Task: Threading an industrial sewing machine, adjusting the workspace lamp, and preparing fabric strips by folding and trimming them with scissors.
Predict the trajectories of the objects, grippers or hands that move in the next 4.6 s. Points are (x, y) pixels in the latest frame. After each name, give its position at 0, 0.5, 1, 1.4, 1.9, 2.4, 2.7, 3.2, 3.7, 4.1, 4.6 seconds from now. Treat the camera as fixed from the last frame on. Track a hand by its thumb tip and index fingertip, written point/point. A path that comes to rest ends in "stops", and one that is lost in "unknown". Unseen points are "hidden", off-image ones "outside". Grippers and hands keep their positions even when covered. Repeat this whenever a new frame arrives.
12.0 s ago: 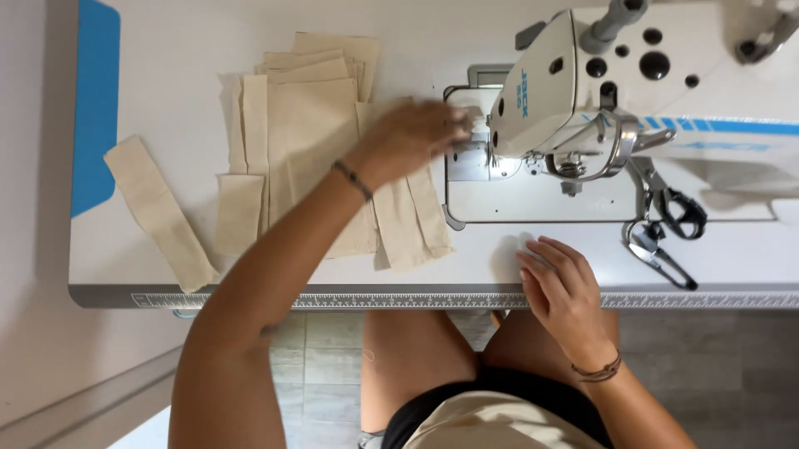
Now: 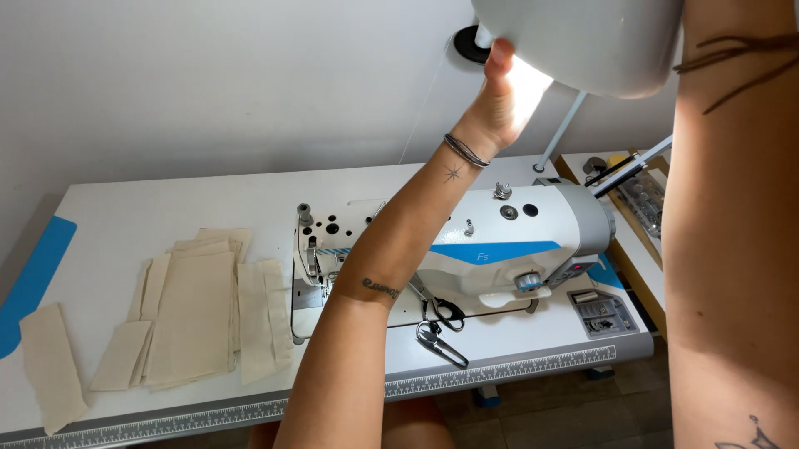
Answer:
cream fabric strip with folded edge: (265, 319) (265, 319) (265, 319) (265, 319) (251, 320) (255, 323) (260, 324) (266, 375) outside outside (300, 401)
white desk lamp: (581, 40) (575, 77) hidden hidden hidden hidden hidden hidden hidden hidden hidden
left hand: (498, 50)/(566, 4) (468, 81)/(527, 32) (301, 284)/(284, 186) (298, 378)/(289, 353) (285, 398)/(283, 375) (301, 408)/(285, 373) (297, 406)/(276, 373) (272, 411)/(274, 408) (275, 427)/(278, 444) (271, 430)/outside (227, 368)/(238, 379)

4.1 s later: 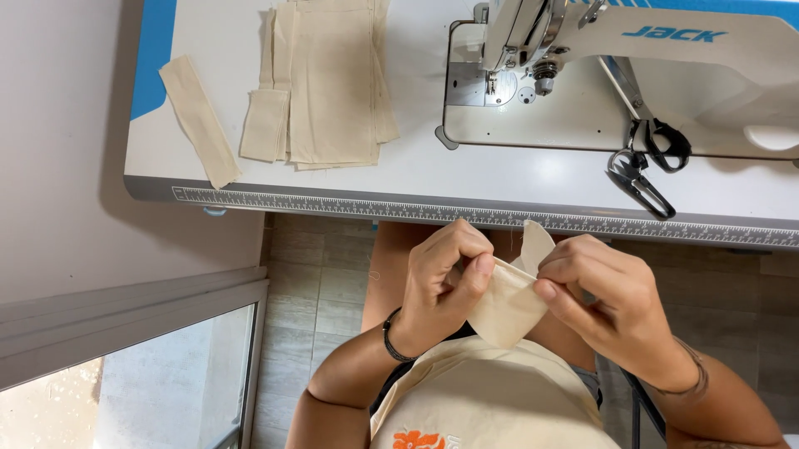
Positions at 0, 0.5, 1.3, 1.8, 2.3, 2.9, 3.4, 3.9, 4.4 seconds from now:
cream fabric strip with folded edge: (512, 293) (472, 217) (479, 197) (475, 195) (466, 184) (448, 178) (473, 225) (512, 255) (535, 280)
black thread snips: (644, 191) (644, 191) (644, 191) (644, 191) (641, 187) (636, 183) (579, 225) (627, 206) (557, 284)
left hand: (485, 252)/(482, 272) (391, 162)/(400, 178) (389, 163)/(395, 166) (388, 152)/(394, 156) (453, 198)/(443, 163) (534, 187)/(531, 162) (547, 234)/(530, 196) (527, 220)/(523, 220) (537, 242)/(526, 252)
right hand: (538, 285)/(550, 292) (546, 230)/(543, 238) (564, 192)/(564, 211) (548, 184)/(551, 194) (612, 148)/(605, 143) (643, 196)/(658, 177) (546, 225)/(554, 204) (589, 197)/(596, 194) (567, 273)/(530, 297)

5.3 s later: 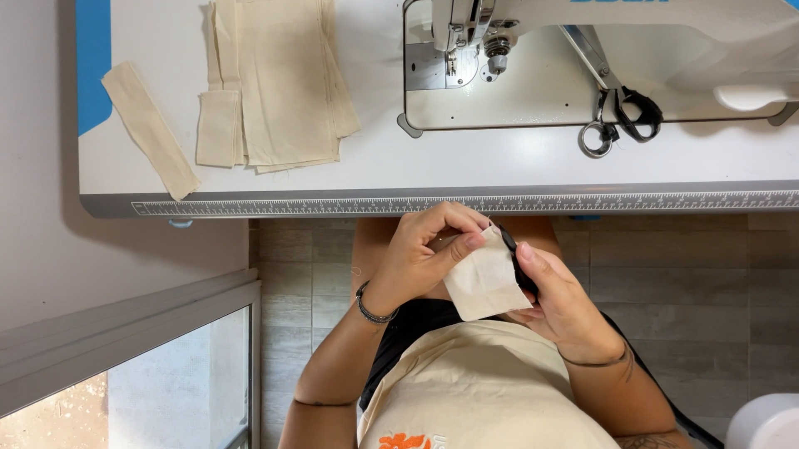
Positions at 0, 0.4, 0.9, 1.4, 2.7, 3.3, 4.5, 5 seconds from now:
cream fabric strip with folded edge: (483, 274) (483, 277) (475, 264) (478, 228) (432, 154) (458, 166) stops
black thread snips: (519, 264) (515, 260) (533, 254) (563, 235) (580, 109) stops
left hand: (483, 237)/(479, 240) (482, 240)/(480, 243) (472, 227)/(469, 231) (466, 223)/(447, 196) (441, 188)/(429, 159) (428, 165)/(404, 138) (390, 136)/(400, 131) (476, 186)/(493, 169)
right hand: (521, 249)/(499, 277) (516, 247)/(510, 284) (538, 242)/(519, 276) (508, 245)/(525, 233) (525, 138)/(531, 124) (480, 191)/(511, 159) (529, 175)/(521, 169) (533, 179)/(524, 167)

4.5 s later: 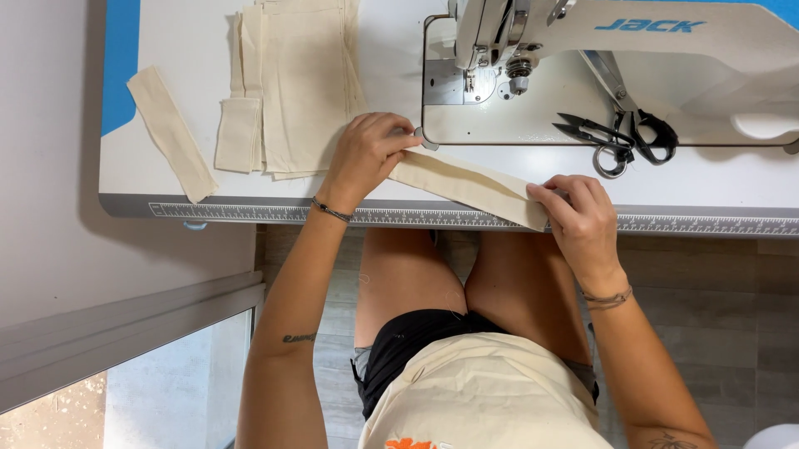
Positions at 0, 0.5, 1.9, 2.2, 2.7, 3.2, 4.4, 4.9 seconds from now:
cream fabric strip with folded edge: (468, 187) (470, 185) (467, 185) (466, 191) (462, 188) (453, 185) (448, 156) (449, 156)
left hand: (406, 150)/(417, 146) (489, 202)/(508, 186) (486, 175)/(446, 143) (483, 177)/(473, 132) (487, 201)/(462, 114) (479, 195)/(463, 124) (475, 163)/(472, 92) (475, 162)/(471, 94)
right hand: (543, 194)/(535, 187) (547, 198)/(539, 186) (524, 228)/(520, 226) (492, 263)/(489, 249) (474, 185)/(472, 162) (460, 169)/(462, 128) (458, 141)/(468, 104) (459, 141)/(467, 103)

